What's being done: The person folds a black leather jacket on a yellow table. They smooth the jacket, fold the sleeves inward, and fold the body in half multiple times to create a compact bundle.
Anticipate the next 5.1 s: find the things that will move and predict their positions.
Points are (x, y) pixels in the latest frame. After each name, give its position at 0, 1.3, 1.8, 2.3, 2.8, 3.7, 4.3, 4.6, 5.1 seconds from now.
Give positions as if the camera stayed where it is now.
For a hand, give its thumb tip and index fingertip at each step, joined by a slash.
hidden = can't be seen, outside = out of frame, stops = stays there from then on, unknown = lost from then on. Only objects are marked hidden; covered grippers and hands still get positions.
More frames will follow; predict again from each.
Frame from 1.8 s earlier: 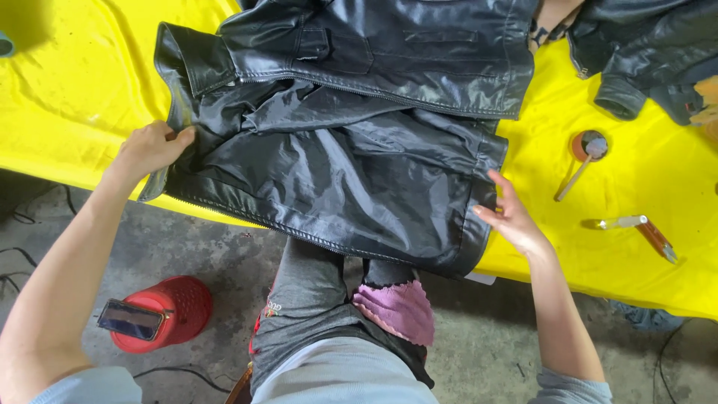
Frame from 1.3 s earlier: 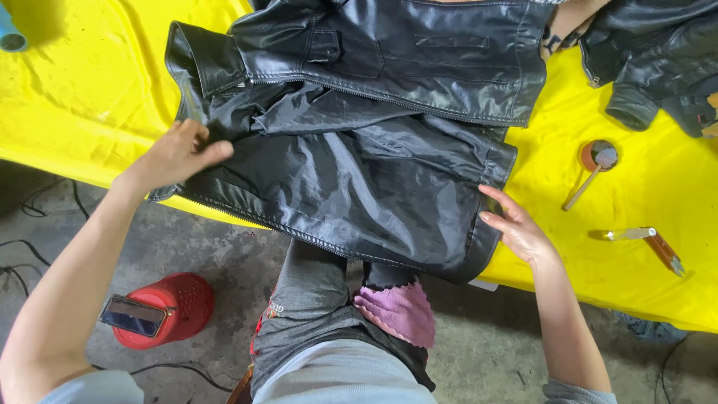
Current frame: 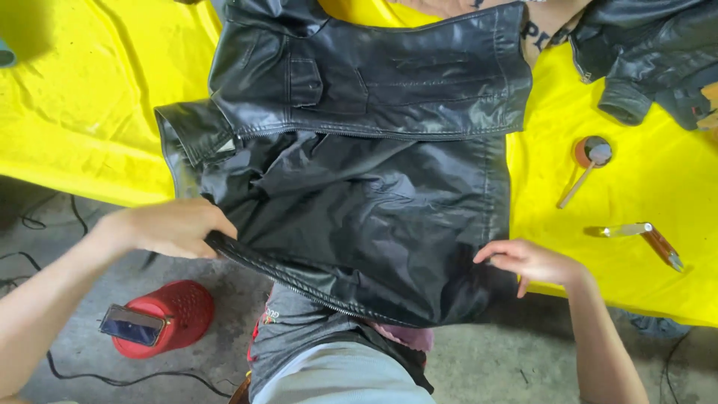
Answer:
black leather jacket: (357, 163) (353, 151) (357, 147) (368, 125) (360, 126) (355, 142) (355, 146) stops
left hand: (205, 252)/(204, 247) (263, 12)/outside outside unknown
right hand: (492, 261)/(475, 264) (480, 38)/(489, 8) (509, 47)/(522, 39) (537, 9)/outside (498, 14)/(520, 10) (481, 147)/(494, 155) (488, 153)/(508, 156) (493, 152)/(508, 162) (518, 198)/(531, 188)

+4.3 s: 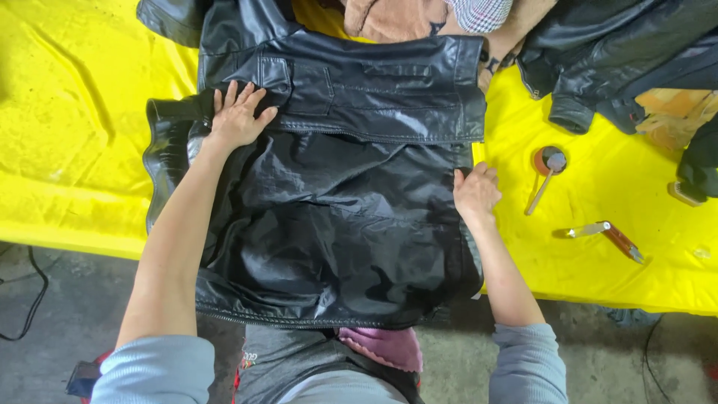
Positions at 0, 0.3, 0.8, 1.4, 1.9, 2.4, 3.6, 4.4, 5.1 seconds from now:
black leather jacket: (331, 174) (332, 174) (327, 177) (322, 180) (313, 182) (318, 180) (314, 173) (321, 166) (317, 182)
left hand: (277, 109)/(263, 91) (273, 108)/(264, 91) (271, 109)/(263, 91) (170, 108)/(147, 89) (152, 142)/(124, 111) (176, 122)/(176, 93) (312, 55)/(309, 30) (340, 101)/(340, 75) (210, 141)/(202, 140)
right hand: (456, 170)/(475, 171) (460, 169)/(475, 177) (488, 210)/(498, 199) (376, 156)/(385, 127) (370, 157)/(378, 129) (371, 159)/(379, 132) (435, 59)/(441, 53) (379, 116)/(389, 90) (351, 199)/(356, 194)

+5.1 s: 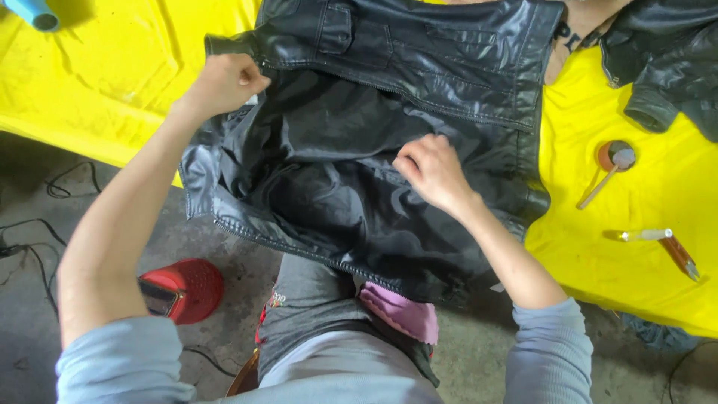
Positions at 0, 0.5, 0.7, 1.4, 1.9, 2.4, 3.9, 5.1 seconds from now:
black leather jacket: (365, 140) (363, 141) (359, 139) (358, 118) (358, 117) (359, 121) (354, 125) (351, 112)
left hand: (268, 82)/(260, 80) (284, 69)/(262, 56) (307, 71)/(291, 38) outside (331, 23)/outside (385, 98)/(376, 58) (358, 75)/(367, 68) (344, 59)/(348, 33)
right hand: (398, 160)/(403, 157) (486, 130)/(502, 117) (489, 119)/(509, 111) (545, 52)/(544, 49) (470, 70)/(481, 43) (504, 120)/(529, 105) (414, 132)/(434, 111) (468, 76)/(494, 62)

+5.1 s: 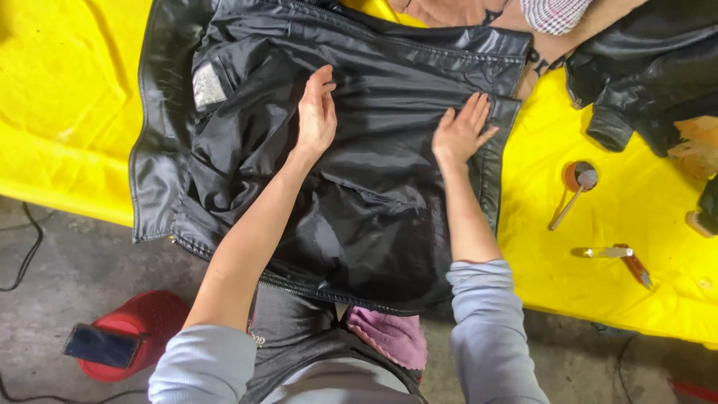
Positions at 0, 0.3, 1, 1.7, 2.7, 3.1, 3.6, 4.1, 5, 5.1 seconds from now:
left hand: (324, 95)/(328, 69) (314, 89)/(311, 57) (342, 136)/(339, 121) (337, 138)/(334, 128) (328, 132)/(330, 126) (330, 128)/(330, 122) (331, 122)/(332, 117) (341, 45)/(332, 50) (336, 67)/(327, 68) (336, 67)/(326, 70)
right hand: (449, 107)/(474, 93) (316, 88)/(323, 58) (404, 107)/(411, 86) (431, 124)/(454, 106) (357, 128)/(357, 107) (444, 133)/(464, 113) (445, 144)/(457, 119) (511, 83)/(508, 71) (366, 142)/(377, 117) (320, 166)/(327, 130)

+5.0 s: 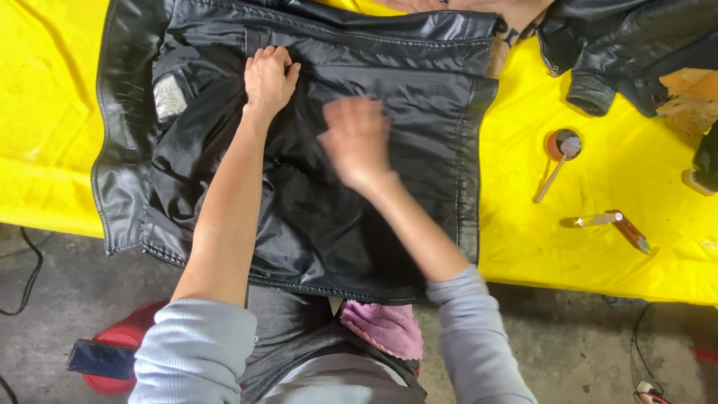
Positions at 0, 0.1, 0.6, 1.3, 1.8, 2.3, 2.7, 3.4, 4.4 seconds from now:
black leather jacket: (301, 146) (302, 147) (300, 154) (297, 165) (303, 157) (312, 144) (310, 144) (326, 78) (324, 84)
left hand: (295, 65)/(286, 67) (295, 65)/(285, 69) (299, 69)/(288, 71) (252, 115)/(244, 83) (255, 113)/(245, 83) (260, 116)/(244, 83) (241, 147)/(220, 123) outside (350, 134)/(347, 105)
right hand: (330, 137)/(337, 110) (285, 166)/(287, 129) (419, 175)/(436, 155) (408, 155)/(426, 131) (418, 152)/(435, 131) (469, 161)/(480, 147) (449, 198)/(476, 176) (543, 52)/(563, 30) (345, 160)/(359, 121)

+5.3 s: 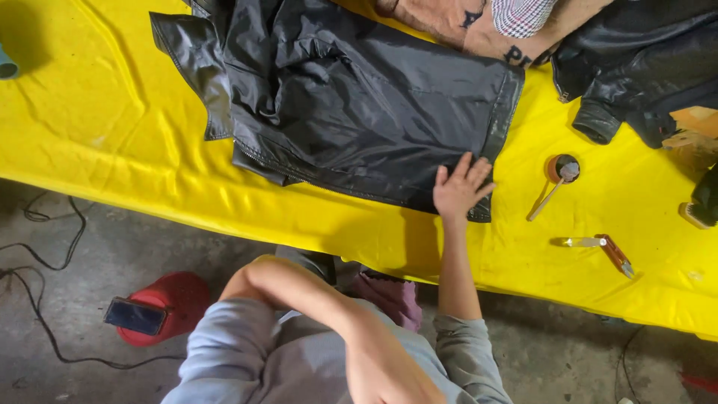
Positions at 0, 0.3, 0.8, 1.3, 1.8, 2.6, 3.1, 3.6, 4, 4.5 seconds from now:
right hand: (435, 165)/(464, 150) (322, 150)/(327, 118) (412, 146)/(442, 129) (438, 170)/(463, 154) (365, 169)/(380, 141) (416, 125)/(444, 99) (361, 124)/(372, 96) (395, 124)/(417, 101) (428, 121)/(445, 99) (373, 124)/(384, 98)

